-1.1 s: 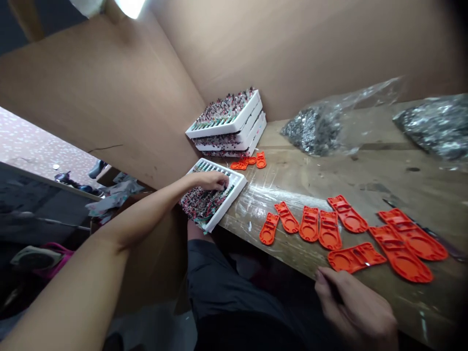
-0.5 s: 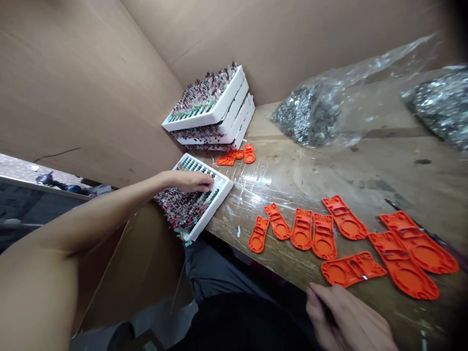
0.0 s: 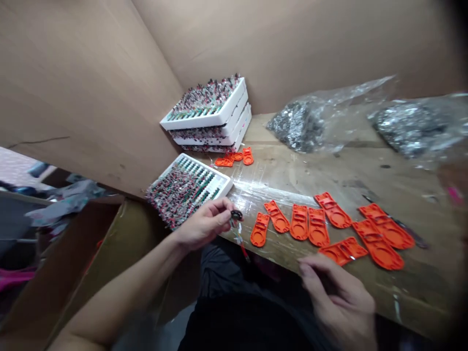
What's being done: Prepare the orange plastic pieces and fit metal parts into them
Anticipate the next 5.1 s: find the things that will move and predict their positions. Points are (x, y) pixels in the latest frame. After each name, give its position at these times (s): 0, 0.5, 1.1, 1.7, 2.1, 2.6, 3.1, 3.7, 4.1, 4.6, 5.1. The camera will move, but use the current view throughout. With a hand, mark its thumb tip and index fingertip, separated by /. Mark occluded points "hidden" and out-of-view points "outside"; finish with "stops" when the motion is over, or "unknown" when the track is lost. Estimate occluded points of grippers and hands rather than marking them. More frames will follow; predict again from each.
small black round component with wires: (237, 216) (279, 284) (265, 252) (255, 246) (259, 237) (254, 236) (255, 236) (255, 237) (252, 236) (254, 237) (256, 235)
left hand: (235, 213)/(230, 214) (268, 276)/(269, 271) (245, 250)/(252, 228) (251, 241)/(257, 212) (243, 234)/(245, 216) (251, 240)/(255, 222) (252, 241)/(260, 221) (255, 240)/(259, 210) (255, 239)/(256, 210) stops
right hand: (301, 267)/(298, 266) (285, 287)/(290, 287) (263, 252)/(275, 247) (253, 247)/(261, 243) (253, 236)/(266, 236) (254, 233)/(259, 237) (259, 232)/(262, 236) (264, 247)/(260, 215) (262, 244)/(262, 221) stops

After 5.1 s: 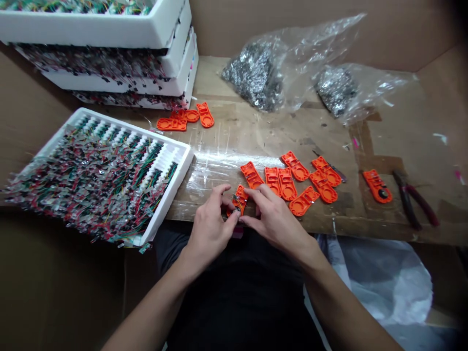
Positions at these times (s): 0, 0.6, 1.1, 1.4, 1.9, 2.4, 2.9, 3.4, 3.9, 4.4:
left hand: (235, 213)/(232, 187) (235, 207)/(227, 190) (234, 207)/(236, 202) (236, 206)/(242, 199) (238, 208)/(240, 196) (247, 215)/(240, 205) (234, 210)/(241, 188) (242, 214)/(240, 190) (242, 214)/(242, 192) (244, 213)/(243, 193)
right hand: (243, 217)/(240, 192) (243, 195)/(241, 193) (250, 200)/(256, 204) (249, 196)/(254, 197) (255, 196)/(250, 193) (252, 192)/(250, 195) (249, 195)/(248, 198) (253, 197)/(252, 202) stops

